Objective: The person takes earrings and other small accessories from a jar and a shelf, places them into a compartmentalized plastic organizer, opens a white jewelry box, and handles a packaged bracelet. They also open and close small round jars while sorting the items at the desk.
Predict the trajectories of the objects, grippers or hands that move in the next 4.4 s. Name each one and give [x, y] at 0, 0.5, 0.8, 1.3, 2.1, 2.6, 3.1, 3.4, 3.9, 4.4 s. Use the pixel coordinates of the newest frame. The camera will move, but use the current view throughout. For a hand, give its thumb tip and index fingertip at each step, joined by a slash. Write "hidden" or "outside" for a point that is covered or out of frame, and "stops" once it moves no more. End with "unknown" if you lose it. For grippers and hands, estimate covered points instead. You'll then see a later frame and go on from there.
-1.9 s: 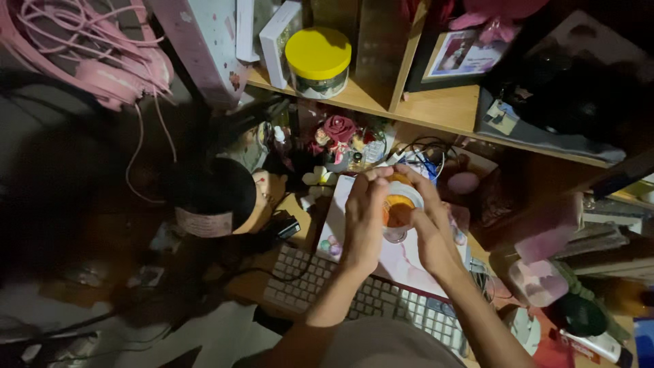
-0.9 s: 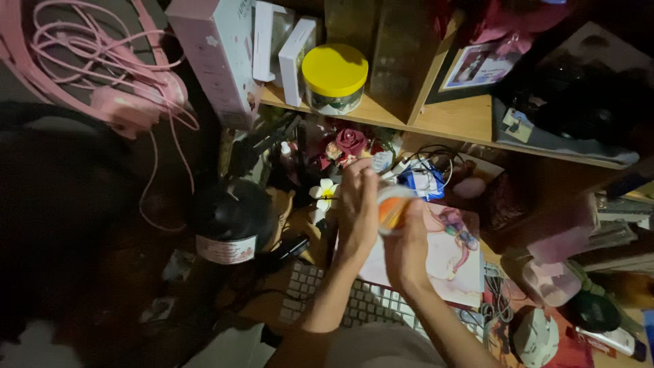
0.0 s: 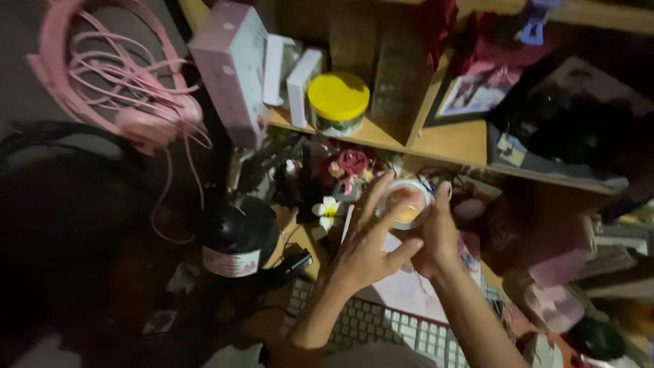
small round jar with orange-labeled white lid: [405, 204] [347, 78] [379, 91] [481, 288] [457, 285] [396, 166] [389, 129] [395, 125] stops
clear plastic container of pink makeup sponges: [553, 305] [553, 305] [553, 305] [569, 304] [589, 294] [493, 298] [467, 284] [445, 254] [345, 119] [349, 79]
left hand: [415, 240]/[410, 201] [368, 92]/[341, 61] [417, 122]/[394, 93] [503, 308]/[507, 278] [486, 309]/[483, 273] [430, 193]/[401, 175] [407, 148]/[381, 122] [428, 257]/[424, 209] [373, 149]/[312, 117] [377, 106]/[331, 96]
right hand: [449, 187]/[400, 188] [484, 200]/[417, 197] [510, 245]/[462, 236] [567, 328]/[594, 327] [622, 328]/[592, 302] [514, 326]/[485, 264] [478, 321]/[465, 252] [439, 289]/[455, 223] [423, 230]/[450, 157] [439, 232]/[456, 183]

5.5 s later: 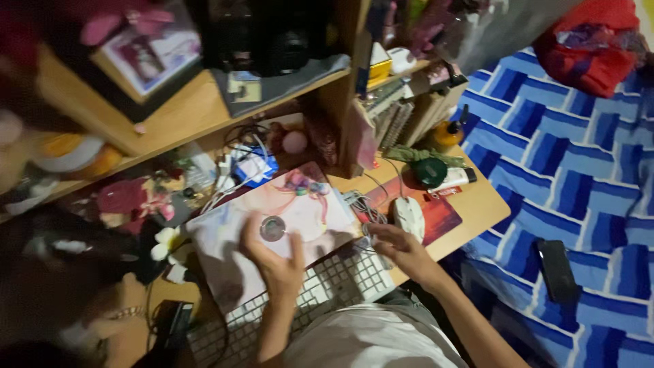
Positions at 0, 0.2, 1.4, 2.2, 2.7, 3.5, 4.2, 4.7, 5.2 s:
left hand: [293, 227]/[255, 211] [350, 233]/[333, 210] [389, 224]/[384, 219] outside outside outside outside outside outside
right hand: [376, 243]/[368, 225] [425, 226]/[422, 213] [440, 213]/[424, 214] [367, 356]/[351, 355] outside outside outside outside outside

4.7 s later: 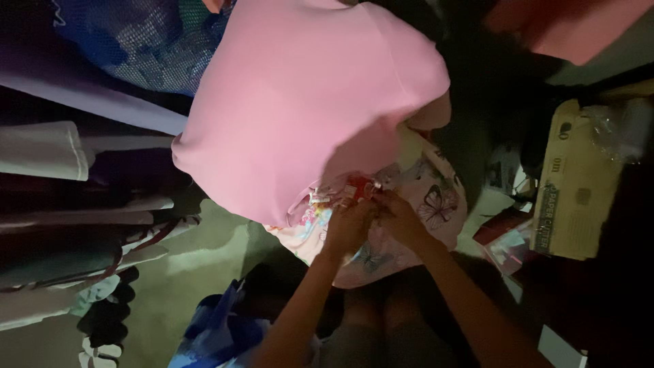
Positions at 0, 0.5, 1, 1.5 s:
red and yellow plastic packet: [357, 189] [359, 202] [362, 212] [362, 212]
small shiny metal accessory: [374, 208] [353, 216] [338, 236] outside
left hand: [371, 217]/[376, 210] [347, 227]/[352, 223] [322, 232]/[318, 229] [339, 354]/[341, 354]
right hand: [374, 208]/[368, 197] [355, 228]/[353, 222] [348, 254]/[345, 240] outside

